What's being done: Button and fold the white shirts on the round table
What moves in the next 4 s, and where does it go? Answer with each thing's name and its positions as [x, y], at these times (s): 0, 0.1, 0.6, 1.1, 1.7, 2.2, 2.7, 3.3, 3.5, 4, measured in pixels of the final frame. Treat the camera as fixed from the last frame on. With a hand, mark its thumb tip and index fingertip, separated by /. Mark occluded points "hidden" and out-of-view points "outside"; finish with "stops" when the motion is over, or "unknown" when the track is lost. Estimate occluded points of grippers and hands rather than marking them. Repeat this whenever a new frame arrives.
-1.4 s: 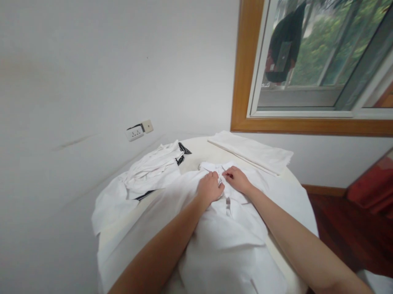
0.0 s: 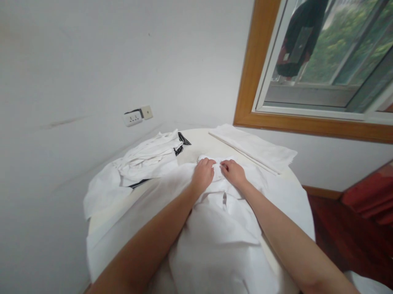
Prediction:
left hand: [212, 169]/[216, 165] [211, 168]/[215, 163] [214, 163]/[215, 161] [215, 164]/[216, 162] [214, 165]/[216, 162] [216, 163]/[215, 162] [215, 162]/[215, 162] stops

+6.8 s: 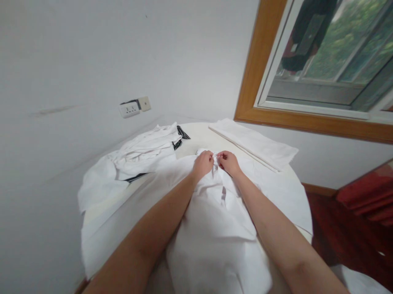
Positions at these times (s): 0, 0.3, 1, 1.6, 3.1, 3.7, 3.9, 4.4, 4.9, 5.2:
white long-sleeved button-up shirt: [219, 217] [219, 217] [219, 216] [219, 217] [218, 216] [218, 212] [216, 206] [215, 204] stops
left hand: [211, 158]/[213, 157] [210, 158]/[214, 157] [213, 157]/[213, 158] [212, 158]/[213, 156] [207, 149]/[209, 155] [211, 157]/[212, 153] [209, 153]/[211, 152] [211, 162]/[212, 159] [212, 165]/[214, 161] [214, 164]/[213, 162]
right hand: [219, 158]/[216, 158] [219, 158]/[216, 157] [218, 159]/[215, 157] [218, 157]/[216, 157] [218, 161]/[214, 158] [218, 166]/[217, 159] [220, 161]/[216, 156] [222, 156]/[219, 152] [220, 165]/[220, 166] [222, 162]/[220, 163]

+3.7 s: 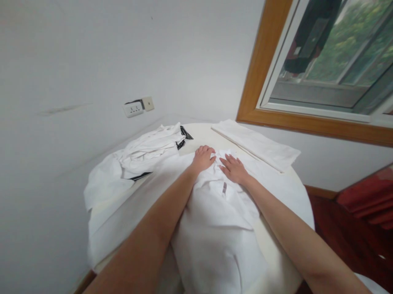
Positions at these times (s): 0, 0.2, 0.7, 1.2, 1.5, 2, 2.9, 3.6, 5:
white long-sleeved button-up shirt: [220, 211] [219, 206] [217, 203] stops
left hand: [215, 157]/[215, 153] [212, 153]/[214, 152] [214, 162]/[215, 159] stops
right hand: [221, 166]/[220, 159] [223, 161]/[219, 156] [225, 156]/[222, 152] [223, 165]/[223, 166] [225, 162]/[223, 163] [223, 165]/[220, 164] [221, 162]/[219, 162] stops

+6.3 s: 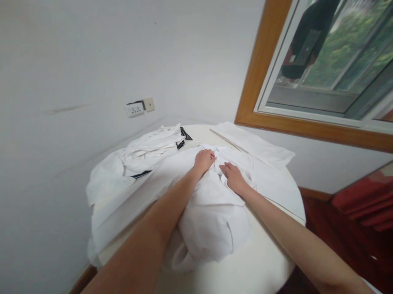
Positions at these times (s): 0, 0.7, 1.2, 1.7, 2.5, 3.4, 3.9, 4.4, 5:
left hand: [215, 158]/[214, 157] [212, 169]/[214, 164] [213, 167]/[215, 165] [217, 168]/[216, 167] [216, 167]/[216, 168] [215, 165]/[216, 167] stops
right hand: [224, 174]/[220, 166] [225, 158]/[221, 160] [224, 166]/[221, 166] [224, 164]/[221, 166] [222, 165]/[220, 165] [221, 166]/[218, 168] [221, 167]/[217, 166] [219, 167]/[215, 166] [218, 163]/[218, 166]

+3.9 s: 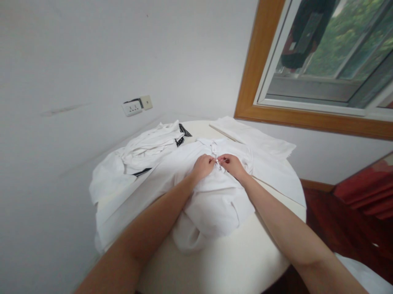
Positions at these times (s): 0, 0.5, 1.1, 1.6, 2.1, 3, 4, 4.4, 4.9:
white long-sleeved button-up shirt: [216, 182] [215, 182] [215, 182] [215, 182] [214, 181] [215, 172] [220, 169] [224, 174] [227, 180]
left hand: [214, 159]/[215, 163] [213, 160]/[214, 162] [214, 160]/[215, 162] [214, 162]/[214, 161] [211, 162]/[212, 158] [209, 156]/[210, 153] [184, 160]/[188, 159] [188, 191]/[190, 181] [207, 228]/[211, 212]
right hand: [221, 162]/[217, 161] [219, 162]/[215, 162] [218, 158]/[218, 161] [219, 161]/[217, 162] [228, 160]/[228, 161] [234, 157]/[229, 153] [248, 141]/[251, 144] [259, 170]/[255, 166] [267, 197]/[266, 196]

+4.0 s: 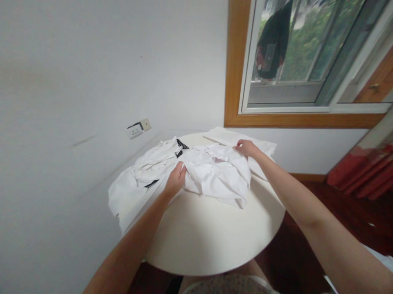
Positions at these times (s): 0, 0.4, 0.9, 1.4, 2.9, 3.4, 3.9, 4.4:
white long-sleeved button-up shirt: [215, 171] [217, 174] [221, 178] [219, 181] [218, 204] [220, 204] [219, 202] [223, 206]
left hand: [186, 167]/[188, 167] [191, 190]/[192, 183] [209, 215]/[210, 201] [211, 206]/[209, 199] [211, 260]/[200, 257] [214, 231]/[217, 205] [214, 231]/[217, 208] [213, 190]/[216, 181]
right hand: [234, 146]/[237, 147] [244, 167]/[241, 164] [254, 187]/[254, 187] [241, 197]/[231, 189] outside [253, 230]/[254, 224] [253, 212]/[249, 208] [225, 181]/[222, 176]

